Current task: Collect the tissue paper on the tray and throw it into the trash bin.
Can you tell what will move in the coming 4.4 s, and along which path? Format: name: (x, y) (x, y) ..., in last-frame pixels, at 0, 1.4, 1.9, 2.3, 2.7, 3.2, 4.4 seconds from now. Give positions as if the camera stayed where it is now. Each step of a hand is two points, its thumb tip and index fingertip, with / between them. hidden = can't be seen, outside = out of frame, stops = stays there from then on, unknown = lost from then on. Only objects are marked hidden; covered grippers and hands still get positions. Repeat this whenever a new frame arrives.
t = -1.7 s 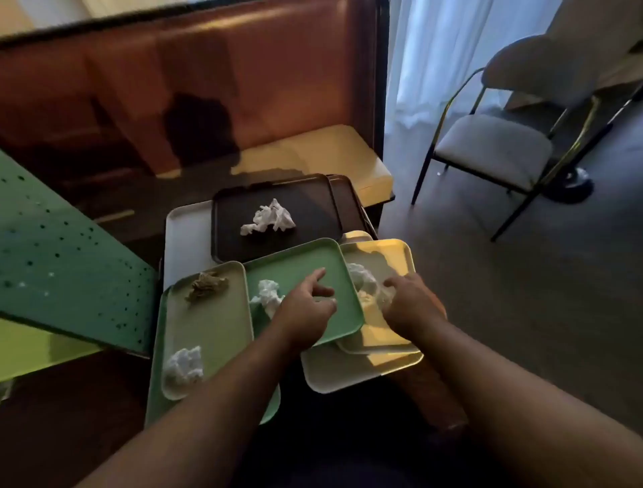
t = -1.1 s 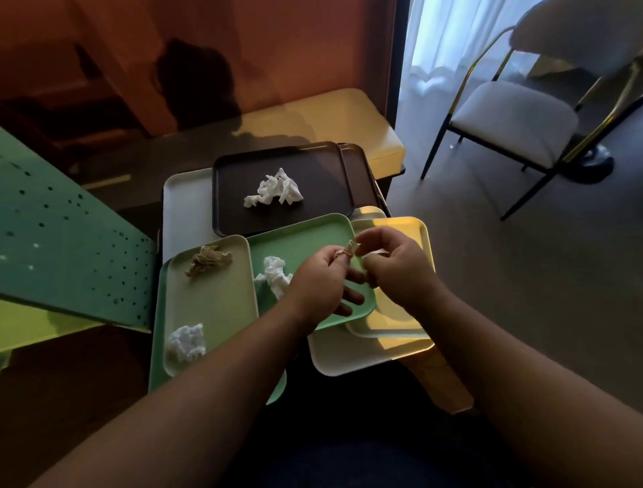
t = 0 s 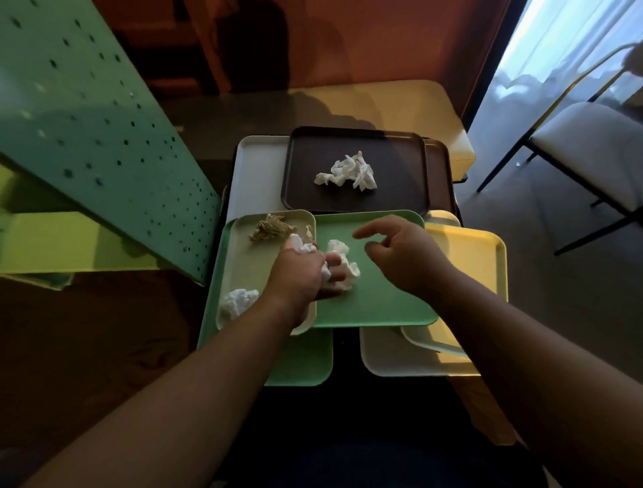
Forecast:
crumpled white tissue: (304, 248) (175, 288) hidden hidden hidden hidden hidden
crumpled white tissue: (342, 258) (197, 292) hidden hidden hidden hidden hidden
crumpled white tissue: (239, 303) (234, 300) (215, 277) (238, 237) (234, 241) hidden hidden
crumpled brown tissue: (271, 228) (271, 228) (271, 228) (271, 228) (265, 233) (284, 211) (271, 196)
large crumpled white tissue: (348, 172) (348, 172) (348, 172) (348, 172) (348, 172) (345, 172) (297, 202)
left hand: (322, 251)/(323, 243) (199, 308)/(195, 290) (204, 252)/(233, 265) (238, 229)/(250, 231) (236, 231)/(238, 234) (275, 195)/(274, 195) (297, 205)/(293, 204)
right hand: (367, 243)/(356, 231) (221, 307)/(234, 282) (210, 278)/(214, 268) (237, 252)/(244, 237) (275, 232)/(273, 226) (347, 174)/(350, 156) (318, 190)/(317, 172)

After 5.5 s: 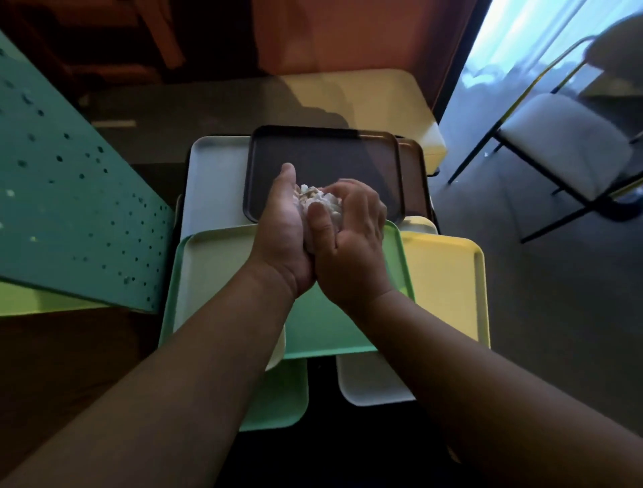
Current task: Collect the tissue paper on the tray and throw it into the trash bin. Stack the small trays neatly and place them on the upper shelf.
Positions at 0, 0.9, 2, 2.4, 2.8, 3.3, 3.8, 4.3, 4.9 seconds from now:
large crumpled white tissue: (318, 204) (424, 267) outside outside outside (499, 473) (527, 474) hidden hidden
left hand: (295, 165)/(353, 192) (412, 241)/(439, 225) outside outside outside (495, 471)/(495, 460) (514, 469)/(514, 457) outside outside
right hand: (318, 205)/(323, 196) (411, 258)/(408, 232) outside outside outside (503, 470)/(490, 469) outside/(520, 487) outside outside

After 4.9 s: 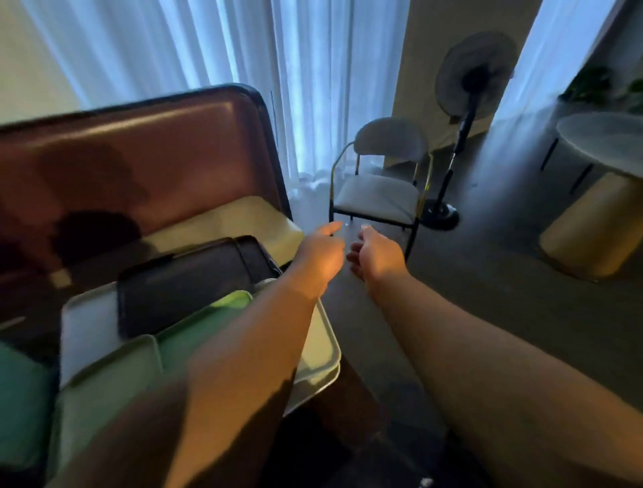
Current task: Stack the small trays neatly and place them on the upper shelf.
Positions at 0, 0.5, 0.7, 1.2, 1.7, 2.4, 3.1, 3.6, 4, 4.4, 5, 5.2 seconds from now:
small yellow-beige tray: (316, 337) (316, 337) (316, 337) (299, 327) (261, 276) (99, 413) (115, 405) (168, 374) (187, 375) (185, 373) (182, 284) (180, 282)
small beige tray: (109, 387) (109, 387) (109, 387) (109, 387) (109, 387) outside hidden hidden hidden hidden hidden hidden
green tray: (201, 327) (201, 327) (201, 327) (201, 327) (201, 327) (201, 327) (201, 327) (201, 327) (177, 363) (175, 359) (176, 277) (174, 274)
left hand: (338, 245)/(340, 224) (196, 334)/(202, 310) (197, 348)/(202, 321) (267, 323)/(252, 297) (184, 333)/(163, 327) outside/(35, 477) (57, 445)/(15, 415) (77, 379)/(89, 390) (105, 402)/(100, 394) (103, 400)/(91, 402) (118, 294)/(111, 305) (120, 298)/(113, 302)
right hand: (362, 231)/(354, 243) (232, 304)/(249, 302) (280, 317)/(297, 297) (322, 315)/(325, 313) (282, 258)/(288, 253) (141, 375)/(150, 372) (151, 358)/(144, 352) (186, 330)/(198, 317) (228, 325)/(229, 305) (228, 329)/(246, 313) (226, 263)/(233, 252) (222, 263)/(229, 246)

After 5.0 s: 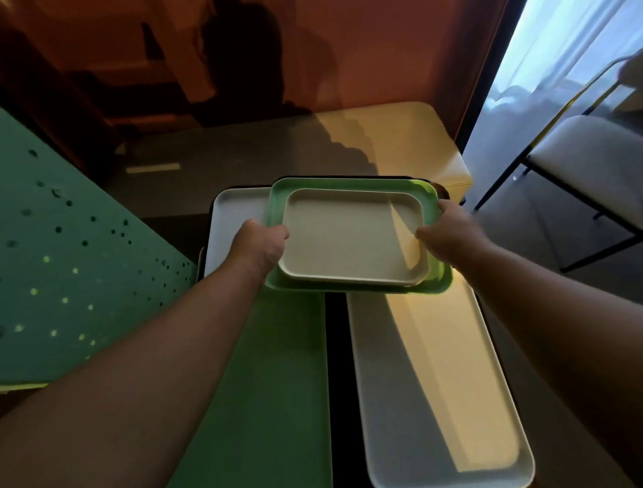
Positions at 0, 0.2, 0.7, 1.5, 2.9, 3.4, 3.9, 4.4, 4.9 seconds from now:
small yellow-beige tray: (353, 237) (347, 226) (348, 225) (389, 301) (457, 369) (436, 344) (383, 334) (380, 316) (385, 297)
green tray: (358, 235) (350, 223) (350, 225) (400, 305) (468, 366) (451, 337) (401, 329) (402, 306) (410, 289)
dark brown tray: (357, 178) hidden hidden hidden outside hidden hidden hidden hidden
white tray: (434, 377) (434, 377) (434, 377) (434, 377) (414, 374) (422, 340) (415, 455) (421, 433) (429, 412)
brown tray: (442, 191) (442, 191) (442, 191) (442, 191) (442, 191) (442, 191) (442, 191) (440, 239) (468, 254)
left hand: (286, 230)/(272, 233) (281, 226)/(271, 223) (283, 238)/(282, 225) (349, 312)/(333, 279) (347, 333)/(348, 335) (349, 298)/(366, 302) (361, 322)/(342, 309) (350, 312)/(340, 297) (350, 290)/(342, 278)
right hand: (416, 231)/(427, 214) (406, 225)/(419, 200) (407, 214)/(429, 196) (472, 286)/(449, 290) (530, 336)/(512, 345) (517, 306)/(492, 308) (453, 290)/(443, 299) (464, 295)/(470, 292) (518, 289)/(489, 297)

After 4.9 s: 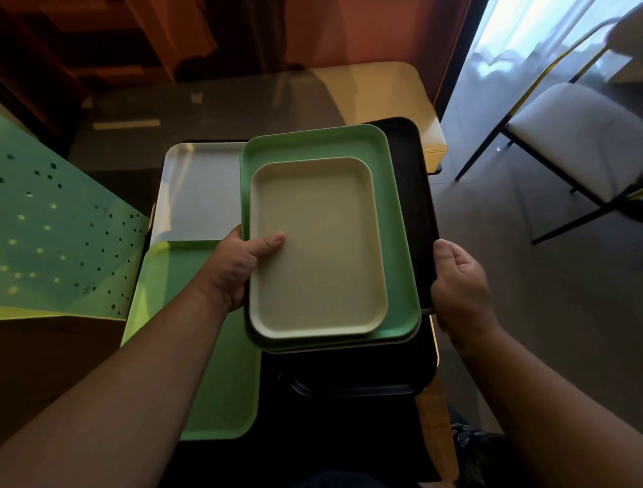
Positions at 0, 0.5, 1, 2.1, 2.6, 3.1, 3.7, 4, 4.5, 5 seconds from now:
small yellow-beige tray: (316, 248) (349, 239) (351, 255) (291, 66) hidden hidden hidden hidden hidden hidden
green tray: (329, 236) (356, 212) (370, 207) (289, 63) hidden hidden hidden hidden hidden hidden
white tray: (340, 346) (356, 260) (373, 176) hidden hidden hidden hidden hidden hidden hidden
brown tray: (407, 211) (385, 82) (391, 160) (214, 280) hidden hidden hidden hidden hidden hidden
left hand: (280, 239)/(278, 229) (319, 234)/(299, 204) (312, 259)/(289, 210) outside/(214, 32) unknown
right hand: (439, 242)/(415, 250) (399, 240)/(409, 229) (392, 260)/(421, 223) (374, 24)/(378, 91) unknown

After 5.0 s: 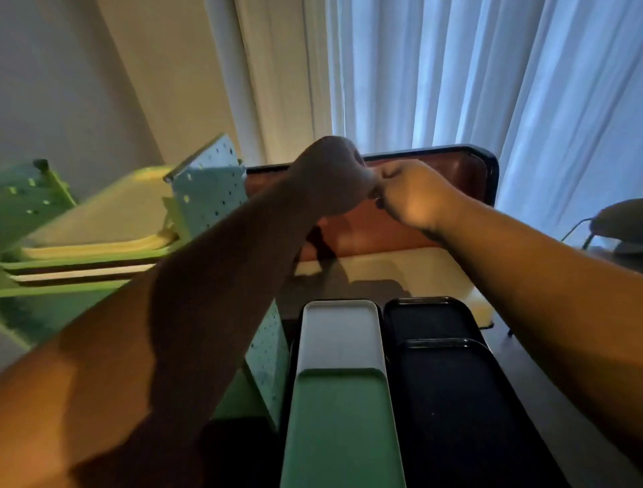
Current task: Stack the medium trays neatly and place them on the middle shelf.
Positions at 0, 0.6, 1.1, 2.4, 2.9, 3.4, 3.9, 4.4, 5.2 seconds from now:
medium green tray: (342, 431) (342, 431) (348, 452) (340, 354) (368, 375) (457, 411) (473, 416) (471, 409) (444, 348)
medium white tray: (340, 336) (340, 336) (340, 336) (340, 336) (374, 452) outside hidden hidden hidden
medium black tray: (464, 413) (464, 413) (464, 413) (464, 413) (464, 413) (464, 413) (476, 424) (477, 422) (446, 356)
left hand: (370, 175)/(368, 177) (390, 452)/(380, 444) (305, 475)/(278, 468) (312, 394)/(294, 375) (320, 400)/(317, 397) (410, 437)/(404, 434) (433, 443)/(420, 435) (421, 431)/(401, 421) (416, 399)/(406, 395)
right hand: (374, 184)/(362, 193) (465, 424)/(465, 412) (397, 457)/(413, 468) (383, 367)/(383, 366) (408, 371)/(408, 389) (505, 409)/(503, 422) (533, 436)/(530, 420) (528, 425)/(530, 434) (485, 364)/(492, 368)

